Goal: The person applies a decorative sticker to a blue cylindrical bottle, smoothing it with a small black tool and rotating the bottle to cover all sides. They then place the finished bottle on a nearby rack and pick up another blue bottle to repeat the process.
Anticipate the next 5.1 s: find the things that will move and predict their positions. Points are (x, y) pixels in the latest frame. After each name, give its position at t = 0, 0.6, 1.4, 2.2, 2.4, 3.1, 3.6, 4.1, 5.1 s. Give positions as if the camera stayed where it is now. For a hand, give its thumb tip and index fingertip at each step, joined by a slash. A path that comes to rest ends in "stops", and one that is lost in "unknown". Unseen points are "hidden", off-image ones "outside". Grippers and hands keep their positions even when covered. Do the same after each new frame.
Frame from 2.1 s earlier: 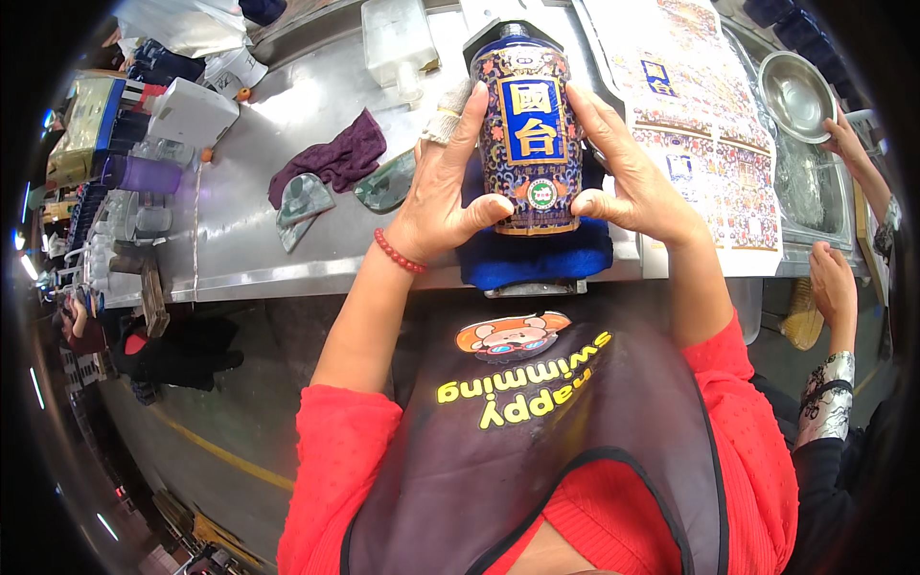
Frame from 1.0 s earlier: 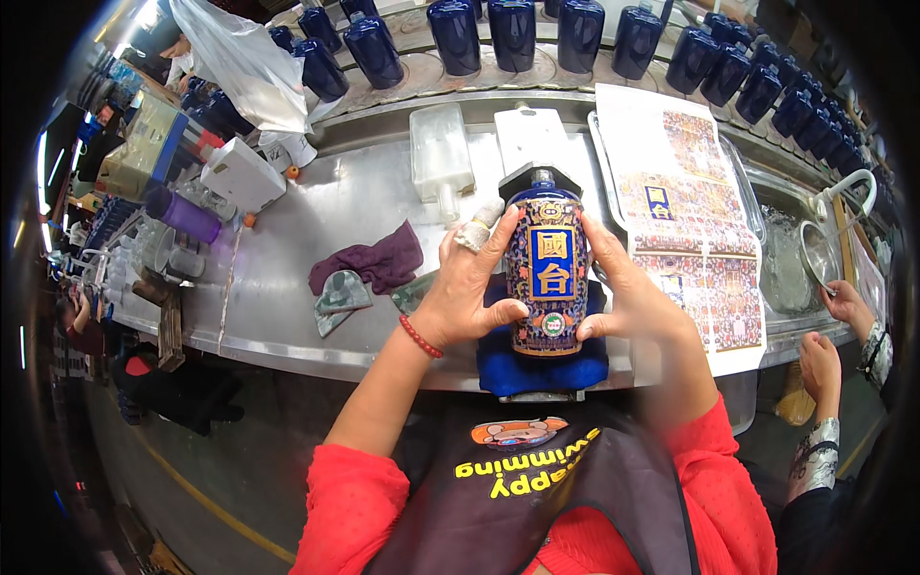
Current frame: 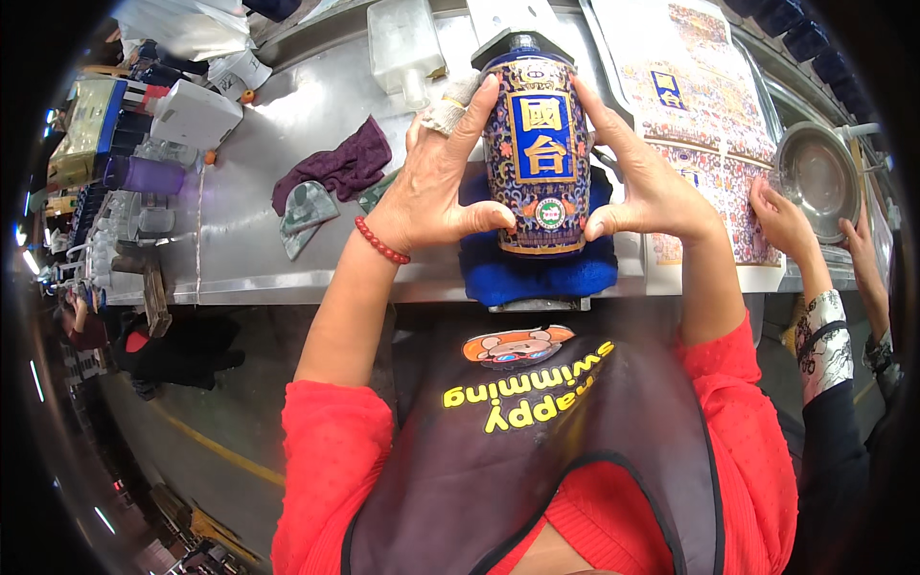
left hand: (516, 234)/(494, 83) (512, 244)/(497, 82) (508, 252)/(496, 86) (512, 256)/(487, 87) (511, 258)/(488, 87) (521, 237)/(513, 85) (537, 218)/(530, 69) (531, 219)/(501, 63) (479, 236)/(465, 153)

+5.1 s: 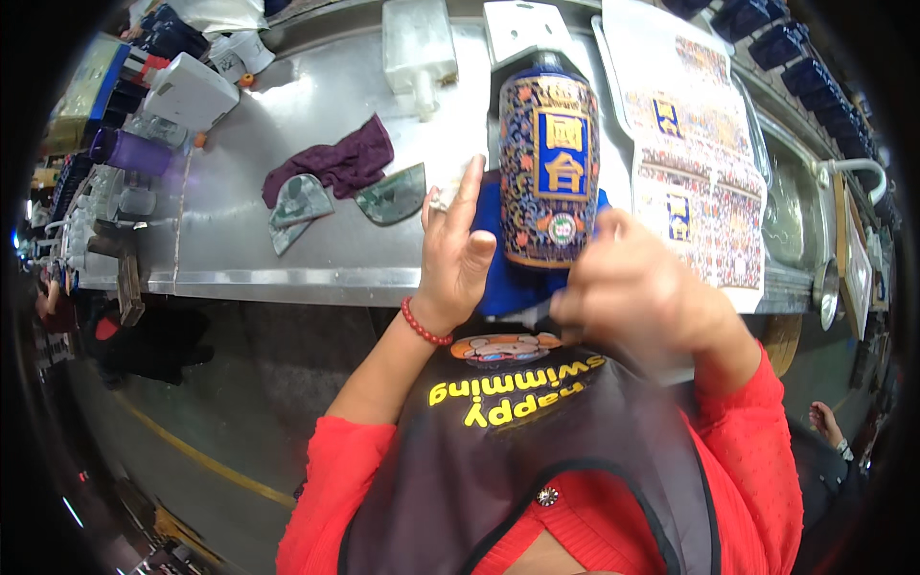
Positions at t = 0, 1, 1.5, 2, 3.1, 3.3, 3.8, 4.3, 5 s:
small black squeegee: hidden (605, 284) (615, 239) (606, 245) (612, 244) (619, 221) (515, 184) (593, 182) (617, 166)
left hand: (489, 244)/(473, 160) (534, 278)/(497, 195) (567, 283)/(521, 172) (564, 225)/(505, 119) (569, 230)/(516, 105) (571, 243)/(516, 113) (559, 292)/(491, 164) (545, 273)/(491, 170) (542, 287)/(499, 163)
right hand: (579, 302)/(573, 288) (594, 287)/(601, 267) (614, 223)/(615, 215) (614, 224)/(616, 216) (612, 221)/(614, 217) (611, 197)/(612, 188) (544, 188)/(557, 186) (594, 185)/(592, 174) (634, 139)/(624, 132)

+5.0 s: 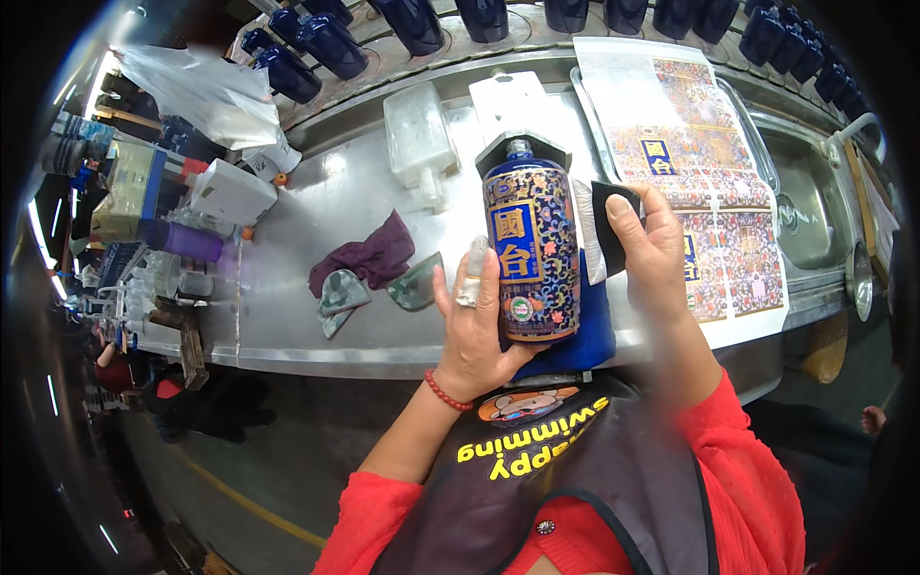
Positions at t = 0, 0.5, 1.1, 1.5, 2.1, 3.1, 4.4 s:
small black squeegee: (602, 229) (594, 188) (593, 192) (591, 194) (617, 215) (631, 263) (608, 214)
left hand: (552, 351)/(493, 250) (561, 345)/(522, 238) (564, 274)/(504, 163) (564, 266)/(503, 154) (570, 362)/(572, 278) (544, 334)/(574, 309) (553, 335)/(531, 276)
right hand: (611, 199)/(604, 193) (586, 163)/(588, 144) (611, 206)/(586, 151) (600, 222)/(553, 169) (631, 234)/(613, 174) (647, 242)/(642, 207) (602, 190)/(602, 176)

